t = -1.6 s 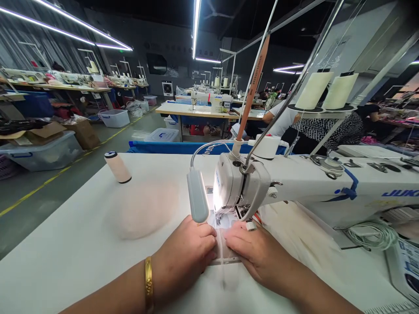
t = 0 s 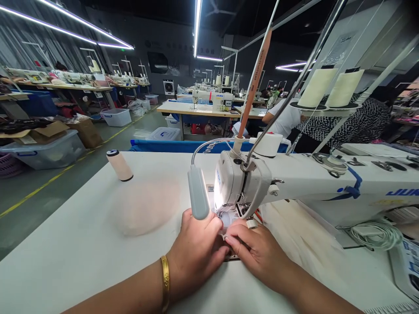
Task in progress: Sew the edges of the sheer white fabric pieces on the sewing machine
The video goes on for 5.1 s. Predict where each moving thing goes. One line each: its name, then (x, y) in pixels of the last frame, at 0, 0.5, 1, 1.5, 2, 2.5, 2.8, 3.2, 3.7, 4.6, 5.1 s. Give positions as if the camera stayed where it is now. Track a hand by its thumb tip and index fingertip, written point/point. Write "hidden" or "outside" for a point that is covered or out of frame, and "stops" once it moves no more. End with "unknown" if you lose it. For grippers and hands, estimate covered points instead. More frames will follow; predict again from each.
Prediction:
sheer white fabric piece: (224, 229) (225, 228) (221, 238) (219, 233) (219, 220) (219, 221) (216, 221) (211, 230) (211, 251) (207, 262) (207, 252)
left hand: (222, 242)/(220, 239) (217, 236)/(221, 242) (215, 251)/(222, 265) (212, 238)/(217, 248) (212, 224)/(216, 233) (208, 226)/(211, 228) (207, 234)/(206, 241) (204, 244)/(203, 253) (199, 251)/(195, 247) (198, 238)/(195, 240) (208, 227)/(201, 228)
right hand: (232, 235)/(231, 248) (232, 235)/(229, 247) (235, 250)/(236, 265) (232, 241)/(224, 248) (233, 230)/(221, 224) (231, 230)/(221, 217) (231, 231)/(220, 218) (226, 252)/(209, 244) (223, 285)/(214, 291) (222, 269)/(214, 269) (226, 251)/(220, 259)

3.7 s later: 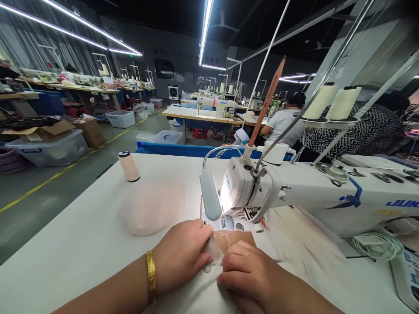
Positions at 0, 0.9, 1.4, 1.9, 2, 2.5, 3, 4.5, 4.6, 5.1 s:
sheer white fabric piece: (217, 253) (214, 263) (214, 254) (215, 251) (215, 250) (219, 250) (228, 251) (224, 239) (225, 239) (222, 258)
left hand: (205, 253)/(202, 249) (205, 240)/(202, 242) (216, 229)/(209, 230) (217, 246)/(213, 233) (217, 246)/(212, 233) (215, 239)/(215, 244) (217, 241)/(217, 255) (212, 229)/(208, 246) (211, 228)/(208, 247) (215, 258)/(207, 259)
right hand: (230, 287)/(221, 293) (229, 271)/(221, 271) (233, 254)/(226, 262) (235, 248)/(233, 257) (236, 246)/(234, 257) (231, 250)/(225, 240) (246, 252)/(232, 254) (249, 243)/(235, 246) (250, 243)/(235, 246) (239, 250)/(237, 254)

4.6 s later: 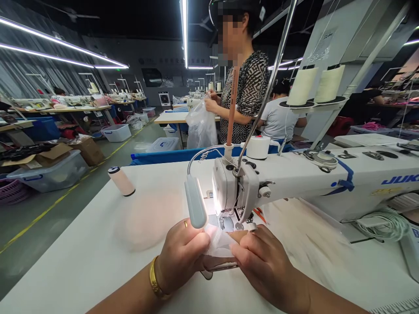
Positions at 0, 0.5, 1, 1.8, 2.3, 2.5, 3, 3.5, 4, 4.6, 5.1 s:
sheer white fabric piece: (220, 244) (219, 265) (216, 254) (218, 254) (223, 259) (225, 260) (226, 260) (227, 259) (226, 261) (231, 261) (231, 258)
left hand: (205, 235)/(202, 255) (211, 267)/(202, 268) (221, 257)/(218, 255) (223, 249)/(213, 250) (230, 250)/(210, 261) (232, 250)/(221, 267) (228, 254)/(218, 253) (227, 253)/(222, 246) (228, 252)/(223, 251) (231, 251)/(218, 254) (235, 244)/(227, 252)
right hand: (247, 244)/(231, 251) (237, 253)/(235, 258) (224, 261)/(223, 245) (225, 247)/(225, 247) (225, 247)/(225, 249) (229, 245)/(231, 256) (230, 246)/(233, 258) (228, 244)/(228, 248) (226, 247)/(233, 256) (228, 248)/(231, 253) (229, 244)/(235, 250)

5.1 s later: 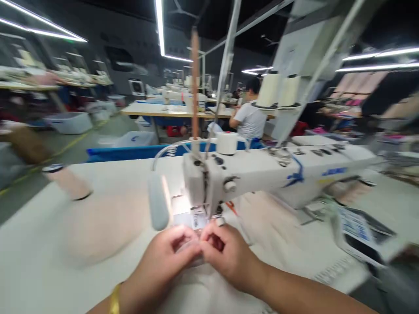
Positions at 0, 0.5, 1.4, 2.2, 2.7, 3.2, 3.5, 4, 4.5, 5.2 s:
sheer white fabric piece: (198, 260) (192, 266) (193, 265) (198, 259) (195, 250) (195, 243) (194, 249) (190, 240) (194, 245) (193, 242)
left hand: (202, 245)/(195, 254) (199, 247)/(199, 256) (197, 251)/(184, 261) (185, 256)/(194, 264) (185, 247)/(193, 249) unknown
right hand: (196, 246)/(202, 250) (195, 246)/(193, 248) (198, 248)/(200, 255) (205, 238)/(202, 247) (206, 236)/(196, 240) (208, 236)/(196, 234) (208, 252)/(200, 264) (204, 233)/(200, 244) (217, 254)/(209, 266) (213, 246)/(196, 255)

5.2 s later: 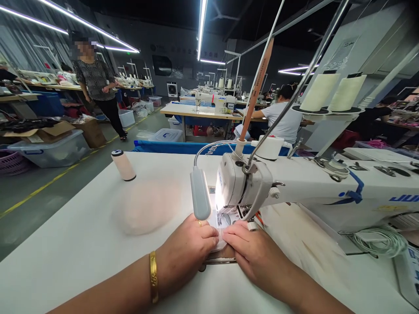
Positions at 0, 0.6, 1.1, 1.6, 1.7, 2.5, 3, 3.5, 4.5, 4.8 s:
left hand: (209, 242)/(216, 252) (213, 225)/(215, 236) (213, 223)/(203, 237) (216, 246)/(210, 250) (220, 255)/(218, 254) (218, 247)/(224, 256) (216, 244)/(223, 252) (215, 240)/(216, 240) (212, 238)/(219, 246) (213, 232)/(218, 243)
right hand: (240, 245)/(223, 249) (241, 238)/(225, 231) (247, 227)/(236, 231) (252, 226)/(241, 229) (245, 237)/(232, 240) (238, 245)/(228, 255) (242, 242)/(230, 250) (232, 241)/(228, 243) (233, 244)/(227, 253) (234, 239)/(222, 244)

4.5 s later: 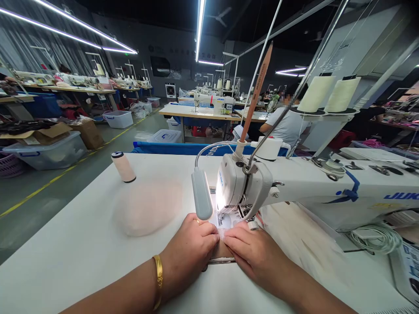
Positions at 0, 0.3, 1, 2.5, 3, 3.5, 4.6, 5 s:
sheer white fabric piece: (221, 230) (222, 227) (211, 220) (152, 208) (150, 208) stops
sheer white fabric piece: hidden hidden hidden hidden hidden (246, 248) (225, 246) (224, 262)
right hand: (233, 243)/(228, 253) (234, 239)/(223, 243) (237, 235)/(220, 228) (162, 187)/(168, 186) (233, 259)/(232, 254) (250, 279)/(240, 266) (223, 247)/(232, 246) (224, 241)/(227, 244)

